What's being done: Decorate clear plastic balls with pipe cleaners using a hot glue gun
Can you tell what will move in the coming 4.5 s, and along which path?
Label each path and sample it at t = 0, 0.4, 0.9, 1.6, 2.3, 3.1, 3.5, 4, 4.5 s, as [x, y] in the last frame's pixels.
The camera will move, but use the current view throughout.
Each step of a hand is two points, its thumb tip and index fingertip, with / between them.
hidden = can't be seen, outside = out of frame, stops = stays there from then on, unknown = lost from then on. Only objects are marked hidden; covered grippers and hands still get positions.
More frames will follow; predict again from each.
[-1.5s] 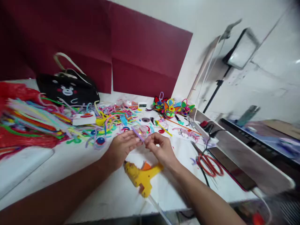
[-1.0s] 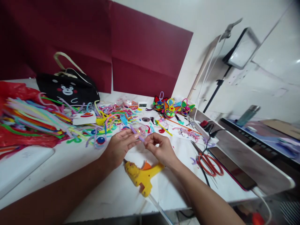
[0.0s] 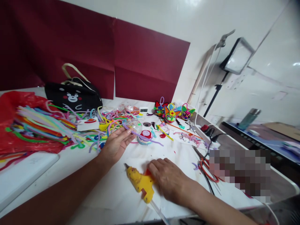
yellow hot glue gun: [142, 182] [143, 183] [151, 167] [150, 174] [160, 162] [163, 160] stops
clear plastic ball with purple pipe cleaner: [134, 128] [135, 127] [135, 126] [140, 136] [143, 134] stops
left hand: [131, 131]/[128, 128] [133, 131]/[131, 129] [132, 132]/[130, 128] [143, 142]/[139, 139] [143, 141]/[140, 139] [141, 139]/[140, 136] [142, 140]/[142, 137] [142, 141]/[143, 138] [141, 139]/[142, 138]
right hand: [159, 182]/[149, 172] [154, 182]/[146, 175] [151, 172]/[150, 161] [148, 182]/[151, 170] [156, 164]/[158, 160] [160, 167]/[160, 164] [159, 167]/[160, 165] [159, 167]/[161, 166] [160, 168]/[163, 166]

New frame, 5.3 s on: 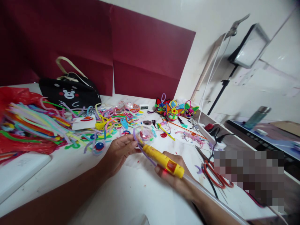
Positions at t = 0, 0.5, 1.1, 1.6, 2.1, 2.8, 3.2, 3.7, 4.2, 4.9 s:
yellow hot glue gun: [164, 161] [164, 161] [164, 161] [164, 161] [163, 160] [164, 164] [149, 184] [141, 181] [140, 184] [140, 184]
clear plastic ball with purple pipe cleaner: [144, 135] [143, 135] [142, 134] [143, 135] [144, 136] [141, 135] [133, 130] [130, 128] [132, 130] [135, 131]
left hand: [139, 142]/[141, 141] [139, 141]/[141, 141] [137, 139]/[139, 138] [137, 140]/[140, 138] [139, 143]/[142, 140] [135, 137]/[137, 137] [130, 130]/[128, 130] [127, 128]/[123, 130] [130, 131]/[128, 132] [134, 136]/[134, 135]
right hand: [157, 169]/[164, 170] [157, 169]/[165, 170] [158, 169]/[165, 171] [157, 168]/[165, 170] [157, 169]/[165, 171] [158, 172]/[162, 170] [148, 193]/[152, 180] [152, 190]/[143, 176] [141, 146]/[145, 143] [137, 139]/[143, 146]

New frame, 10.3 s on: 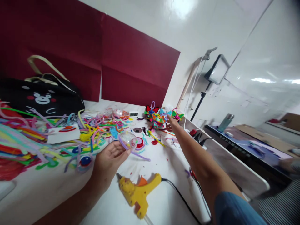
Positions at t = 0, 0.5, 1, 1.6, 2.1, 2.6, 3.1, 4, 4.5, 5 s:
clear plastic ball with purple pipe cleaner: [127, 141] [127, 139] [126, 138] [133, 141] [136, 143] stops
left hand: [132, 151]/[127, 146] [132, 148]/[125, 142] [128, 146]/[122, 141] [133, 150]/[128, 143] [135, 153]/[129, 145] [140, 155]/[131, 146] [138, 154]/[131, 146] [137, 153]/[132, 146] stops
right hand: [164, 120]/[166, 121] [155, 145]/[156, 145] [152, 153]/[150, 151] [148, 157]/[147, 151] [144, 161]/[143, 155] [143, 162]/[143, 159] [146, 161]/[144, 161] [146, 163]/[144, 164] [145, 165]/[144, 166] [147, 165]/[144, 167]

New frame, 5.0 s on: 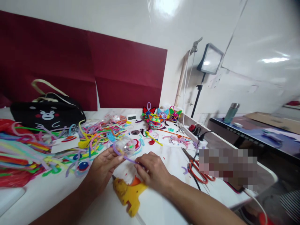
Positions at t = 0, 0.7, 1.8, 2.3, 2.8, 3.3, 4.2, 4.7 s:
right hand: [136, 165]/[134, 167] [138, 165]/[136, 162] [136, 163]/[134, 160] [137, 162]/[135, 160] [137, 163]/[135, 161] [137, 162]/[136, 160] [135, 164]/[134, 162] [137, 161]/[137, 160]

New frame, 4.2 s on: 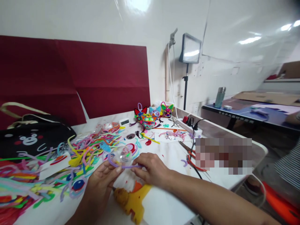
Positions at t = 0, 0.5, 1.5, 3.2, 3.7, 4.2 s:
clear plastic ball with purple pipe cleaner: [122, 156] [120, 156] [123, 158] [149, 126] [147, 125] [144, 120]
left hand: [125, 166]/[120, 158] [123, 166]/[118, 159] [127, 173]/[121, 170] [152, 123]/[152, 123] [148, 123]/[149, 124] [147, 121]/[143, 120]
right hand: [132, 170]/[132, 169] [134, 167]/[134, 166] [131, 171]/[136, 176] [141, 158]/[141, 162] [141, 155]/[145, 161] [155, 135]/[153, 128]

